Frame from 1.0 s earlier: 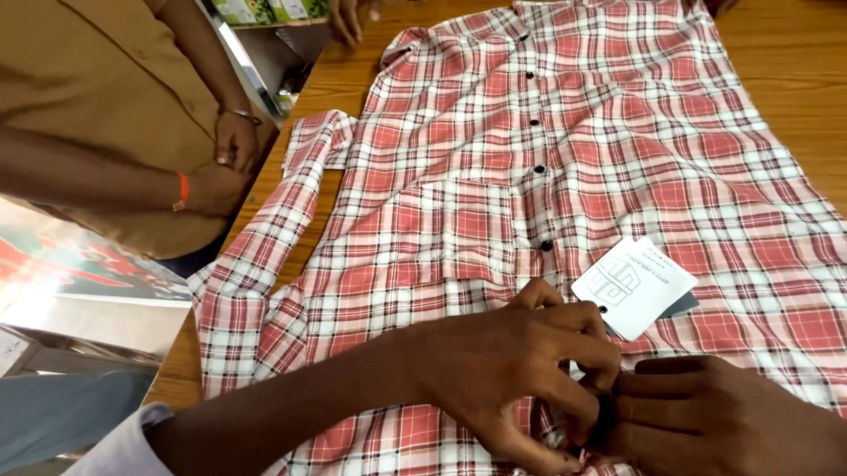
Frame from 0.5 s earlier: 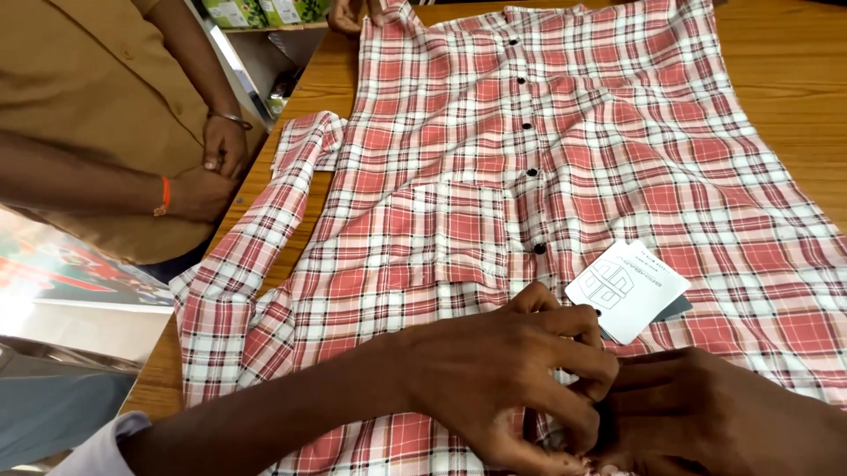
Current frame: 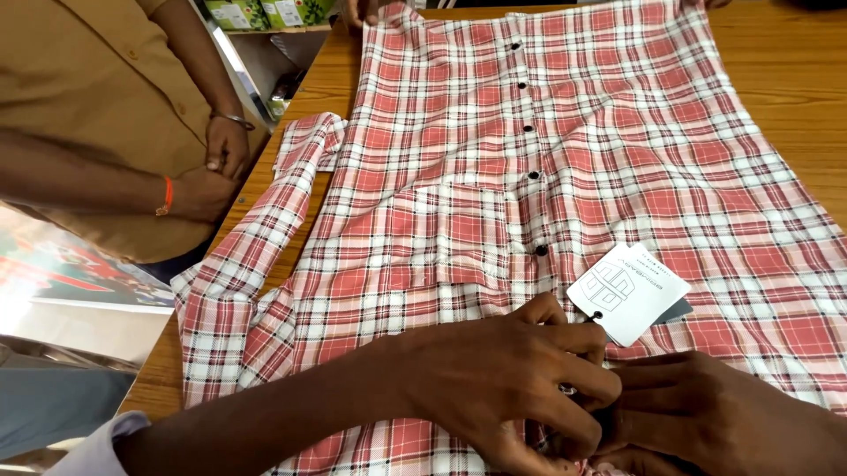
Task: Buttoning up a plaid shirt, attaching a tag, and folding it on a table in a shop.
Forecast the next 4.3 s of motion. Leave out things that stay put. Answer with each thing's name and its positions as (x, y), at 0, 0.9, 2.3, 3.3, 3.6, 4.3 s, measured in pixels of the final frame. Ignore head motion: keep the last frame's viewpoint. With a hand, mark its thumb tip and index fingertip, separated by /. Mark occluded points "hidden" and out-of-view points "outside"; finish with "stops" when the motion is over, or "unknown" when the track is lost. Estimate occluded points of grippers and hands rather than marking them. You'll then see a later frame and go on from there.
red and white plaid shirt: (531, 235) (535, 237) (526, 238) (531, 239) (533, 238) (537, 272)
left hand: outside/(559, 452) outside/(570, 446) (556, 443)/(548, 427) (575, 460)/(528, 417) (569, 461)/(530, 415) outside/(553, 459)
right hand: (609, 471)/(606, 453) outside/(619, 451) (645, 443)/(606, 420) (640, 450)/(614, 430) (639, 467)/(607, 441) outside/(588, 461)

